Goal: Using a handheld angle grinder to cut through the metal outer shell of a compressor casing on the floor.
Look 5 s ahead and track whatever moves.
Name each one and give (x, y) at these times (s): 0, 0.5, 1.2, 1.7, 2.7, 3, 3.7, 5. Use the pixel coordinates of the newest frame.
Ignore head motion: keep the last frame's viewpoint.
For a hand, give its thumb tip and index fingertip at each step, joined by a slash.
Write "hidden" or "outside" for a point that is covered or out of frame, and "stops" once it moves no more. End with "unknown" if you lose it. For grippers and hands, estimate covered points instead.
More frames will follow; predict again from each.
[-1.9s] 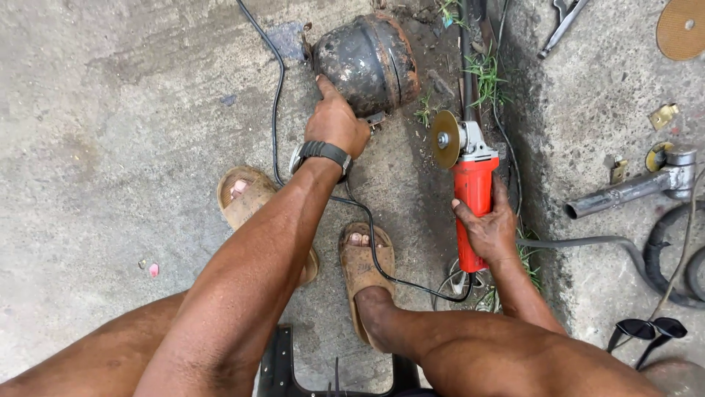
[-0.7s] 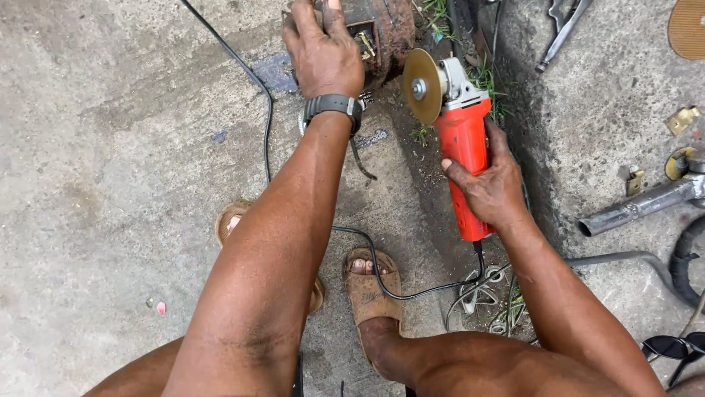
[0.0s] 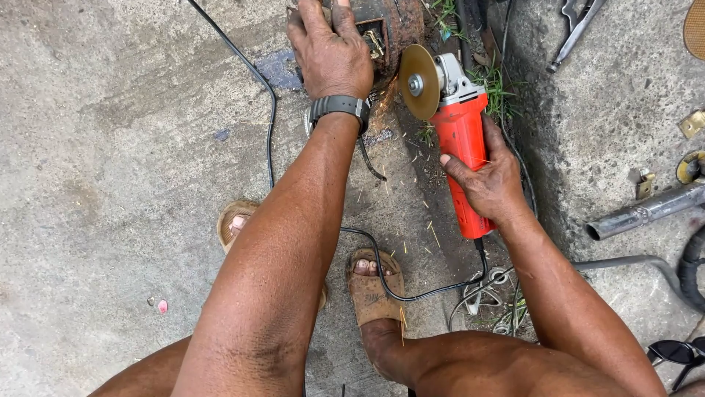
red angle grinder: (459, 138) (464, 125) (463, 127) (465, 115) (464, 120) (461, 132) (462, 132) (467, 109)
rusty black compressor casing: (363, 31) (362, 34) (363, 37) (361, 37) (360, 40) stops
left hand: (339, 5)/outside (341, 11)/outside (342, 12)/outside (343, 15)/(323, 1) (346, 17)/(322, 2) (346, 20)/outside (348, 23)/(324, 6) (349, 29)/(329, 8)
right hand: (448, 165)/(477, 115) (452, 154)/(485, 101) (451, 158)/(479, 105) (451, 147)/(482, 91) (453, 152)/(480, 98) (449, 160)/(477, 110) (449, 161)/(477, 110) (454, 140)/(484, 84)

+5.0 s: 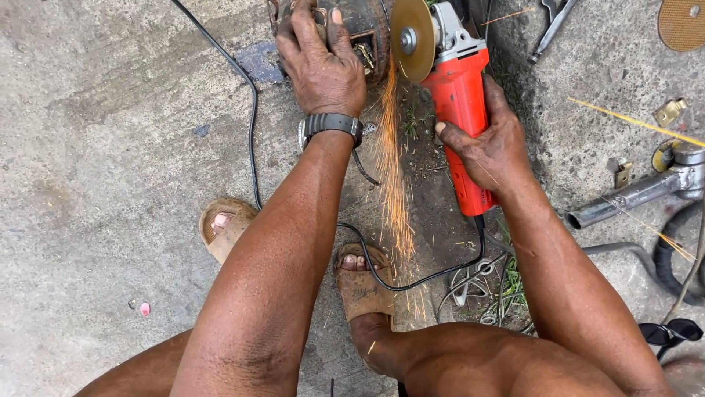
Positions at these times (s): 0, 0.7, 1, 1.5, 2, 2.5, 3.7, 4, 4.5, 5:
red angle grinder: (458, 101) (461, 106) (458, 126) (458, 118) stops
right hand: (446, 135)/(475, 75) (446, 137)/(478, 81) (448, 158)/(475, 102) (446, 152)/(474, 94) stops

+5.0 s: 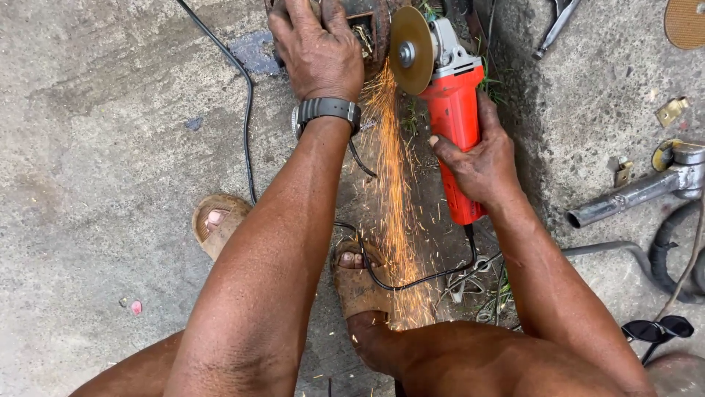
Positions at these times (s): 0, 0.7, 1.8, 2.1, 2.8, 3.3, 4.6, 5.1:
red angle grinder: (454, 114) (457, 132) (462, 106) (463, 102) (464, 99) (463, 97) (512, 149) (508, 198)
rusty black compressor casing: (347, 24) (351, 26) (348, 25) (348, 26) (347, 23) (346, 23) (353, 63) (359, 109)
left hand: (331, 6)/outside (335, 5)/outside (335, 11)/outside (336, 11)/outside (337, 9)/outside (334, 9)/outside (364, 119)/(334, 92) (339, 75)/(288, 82)
right hand: (441, 146)/(468, 91) (446, 159)/(475, 110) (450, 140)/(475, 82) (450, 137)/(477, 76) (453, 134)/(477, 75) (451, 132)/(477, 72) (490, 172)/(530, 137) (486, 225)/(522, 187)

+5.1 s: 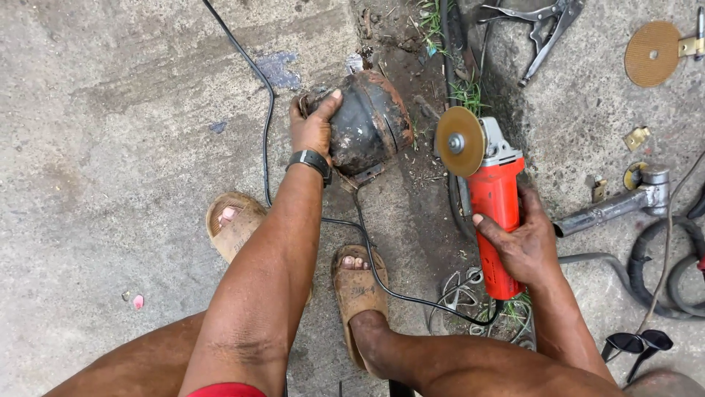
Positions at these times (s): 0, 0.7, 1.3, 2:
red angle grinder: (492, 196) (499, 213) (485, 216) (524, 189)
rusty black compressor casing: (360, 121) (384, 130) (393, 129) (379, 119)
left hand: (344, 88)/(298, 97) (366, 107)/(348, 101) (380, 110)/(364, 101) (374, 135)/(333, 100)
right hand: (473, 220)/(505, 188) (479, 235)/(509, 203) (470, 240)/(495, 208) (515, 213)/(529, 183)

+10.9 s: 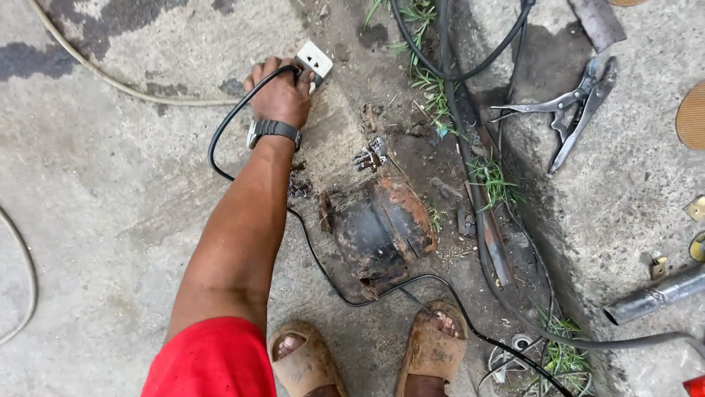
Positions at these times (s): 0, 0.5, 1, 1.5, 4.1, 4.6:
red angle grinder: hidden hidden (696, 298) outside outside outside
left hand: (311, 65)/(301, 65) (303, 42)/(294, 36) (440, 127)/(433, 108) outside unknown

